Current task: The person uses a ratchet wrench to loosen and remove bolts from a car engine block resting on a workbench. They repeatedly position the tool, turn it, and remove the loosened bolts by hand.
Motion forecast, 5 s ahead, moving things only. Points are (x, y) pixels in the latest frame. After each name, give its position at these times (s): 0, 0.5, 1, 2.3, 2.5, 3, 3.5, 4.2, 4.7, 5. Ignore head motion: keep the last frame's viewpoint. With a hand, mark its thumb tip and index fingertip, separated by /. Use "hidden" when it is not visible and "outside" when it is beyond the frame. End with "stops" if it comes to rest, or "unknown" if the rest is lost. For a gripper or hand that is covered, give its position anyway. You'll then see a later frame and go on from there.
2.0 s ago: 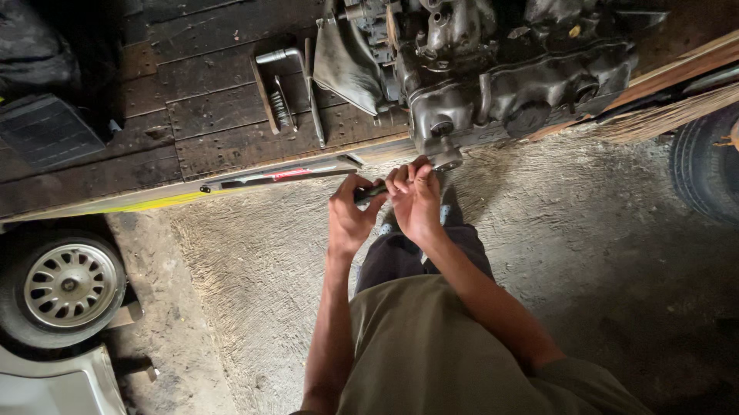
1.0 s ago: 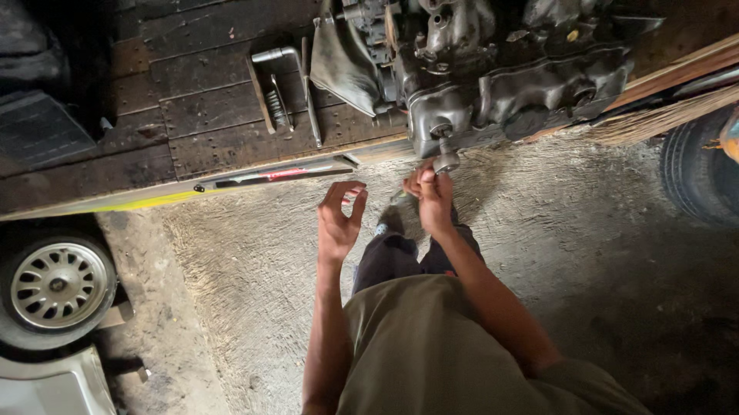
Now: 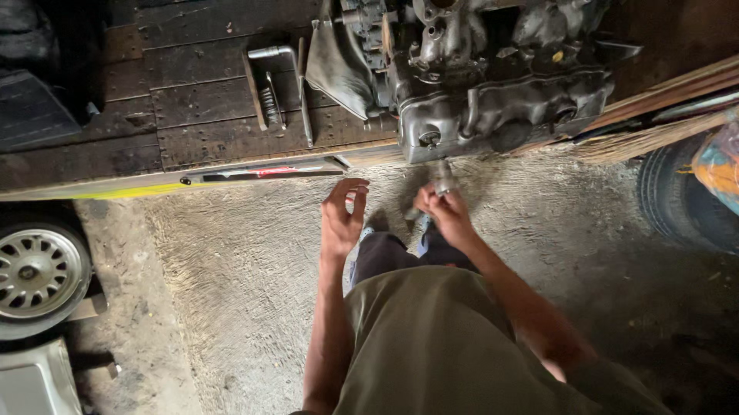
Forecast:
ratchet wrench with socket: (441, 188) (429, 175) (428, 176) (435, 174) (442, 171) (449, 163) (439, 187) (434, 171) (432, 169) (444, 164)
left hand: (359, 187)/(366, 180) (364, 191)/(368, 183) (360, 189)/(366, 181) (355, 184)/(361, 176) (351, 187)/(360, 178) (366, 190)/(371, 183) (382, 180)/(385, 172) (381, 185)/(388, 176) (380, 184)/(384, 174) (371, 194)/(377, 182)
right hand: (431, 196)/(425, 180) (427, 185)/(420, 195) (425, 187)/(420, 198) (421, 181)/(419, 183) (440, 175)/(435, 176) (476, 168)/(457, 150) (427, 199)/(425, 199) (422, 179)/(416, 184) (416, 177)/(413, 179) (448, 172)/(448, 175)

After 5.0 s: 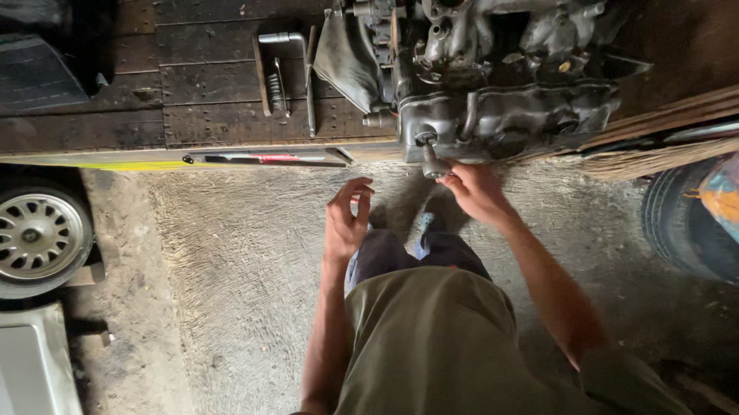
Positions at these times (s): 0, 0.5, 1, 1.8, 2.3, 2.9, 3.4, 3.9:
ratchet wrench with socket: (439, 169) (434, 170) (429, 188) (424, 179) (431, 177) (435, 177) (434, 177) (448, 172)
left hand: (362, 193)/(369, 181) (371, 193)/(378, 180) (380, 183)/(388, 176) (374, 184)/(379, 175) (362, 193)/(367, 182) (358, 191)/(362, 179) (358, 190)/(363, 178) (364, 190)/(367, 180)
right hand: (442, 178)/(442, 180) (462, 170)/(456, 162) (416, 195)/(416, 204) (407, 184)/(405, 187) (413, 185)/(411, 184) (417, 183)/(414, 178) (420, 183)/(419, 184) (471, 178)/(460, 164)

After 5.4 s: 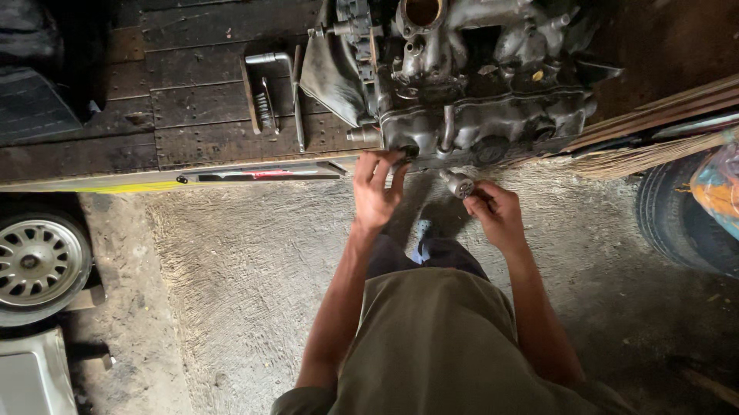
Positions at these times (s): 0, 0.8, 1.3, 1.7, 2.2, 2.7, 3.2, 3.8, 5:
ratchet wrench with socket: (463, 188) (452, 193) (454, 193) (451, 195) (422, 186) (416, 181) (411, 177) (424, 184) (421, 183)
left hand: (404, 167)/(401, 155) (412, 169)/(414, 155) (414, 168)/(409, 150) (414, 159)/(402, 157) (392, 183)/(399, 157) (389, 186)/(400, 160) (387, 184)/(392, 155) (384, 186)/(394, 160) (379, 184)/(389, 161)
right hand: (467, 198)/(467, 199) (455, 201)/(457, 209) (457, 203)/(454, 200) (454, 202)/(451, 206) (424, 192)/(422, 185) (425, 185)/(417, 183) (433, 180)/(427, 176) (430, 189)/(428, 187) (444, 188)/(432, 176)

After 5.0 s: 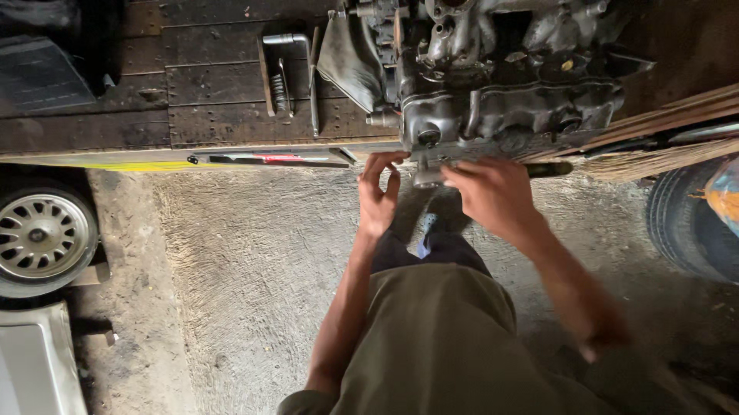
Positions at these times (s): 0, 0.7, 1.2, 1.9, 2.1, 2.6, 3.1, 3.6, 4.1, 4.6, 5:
ratchet wrench with socket: (435, 176) (438, 172) (434, 166) (432, 177) (432, 176) (437, 174) (429, 178) (434, 173) (431, 176) (440, 175) (415, 191)
left hand: (392, 176)/(405, 153) (384, 180)/(388, 157) (382, 179)/(380, 147) (386, 190)/(386, 159) (386, 188)/(386, 158) (377, 189)/(372, 158) (390, 184)/(387, 150) (397, 176)/(368, 145) (392, 182)/(368, 140) (385, 180)/(370, 144) (387, 185)/(372, 146)
right hand: (459, 182)/(447, 170) (452, 172)/(448, 165) (458, 165)/(451, 152) (444, 179)/(447, 173) (444, 178)/(445, 173) (448, 171)/(446, 167) (454, 175)/(445, 163) (450, 176)/(445, 169) (434, 182)/(435, 178) (457, 173)/(450, 166) (442, 191)/(423, 173)

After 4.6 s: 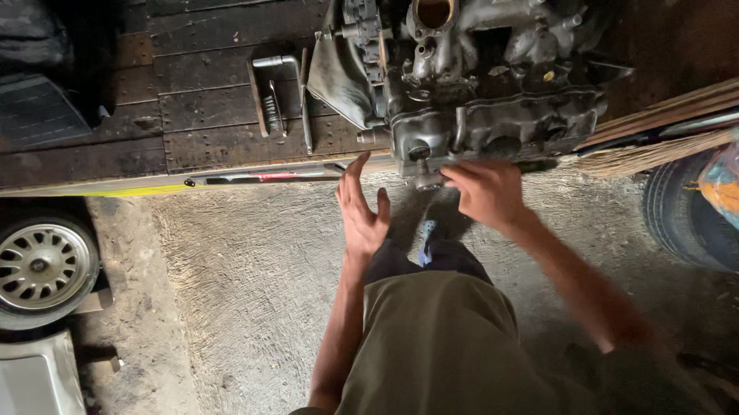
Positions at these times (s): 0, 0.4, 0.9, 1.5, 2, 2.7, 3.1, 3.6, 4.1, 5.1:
ratchet wrench with socket: (434, 180) (411, 198) (428, 183) (423, 183) (430, 176) (424, 177) (422, 178) (427, 181) (433, 177) (424, 181)
right hand: (450, 177)/(444, 170) (437, 196)/(417, 179) (440, 186)/(438, 176) (432, 189)/(431, 185) (449, 171)/(435, 165) (433, 181)/(431, 173) (430, 183)/(426, 174) (431, 186)/(430, 179) (451, 174)/(442, 170) (434, 184)/(432, 175)

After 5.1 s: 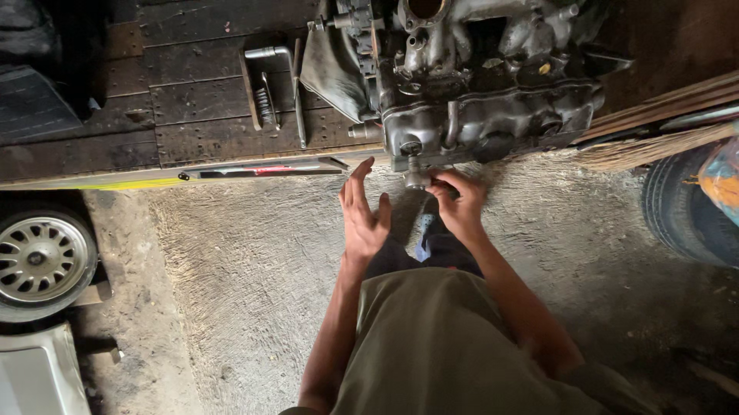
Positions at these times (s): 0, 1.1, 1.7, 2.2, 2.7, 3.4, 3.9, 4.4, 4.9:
ratchet wrench with socket: (421, 180) (409, 169) (427, 181) (423, 180) (421, 182) (431, 180) (413, 189) (432, 185) (432, 182)
left hand: (382, 194)/(360, 163) (378, 188)/(385, 155) (379, 187)/(380, 155) (364, 191)/(360, 157) (364, 193)/(356, 160) (360, 200)/(348, 169) (367, 198)/(356, 166) (373, 196)/(364, 163) (377, 194)/(370, 163)
right hand: (431, 183)/(430, 175) (435, 191)/(441, 185) (438, 184)/(437, 173) (431, 184)/(431, 173) (424, 189)/(427, 179) (444, 177)/(439, 168) (441, 180)/(416, 178) (442, 188)/(443, 178) (434, 188)/(435, 177)

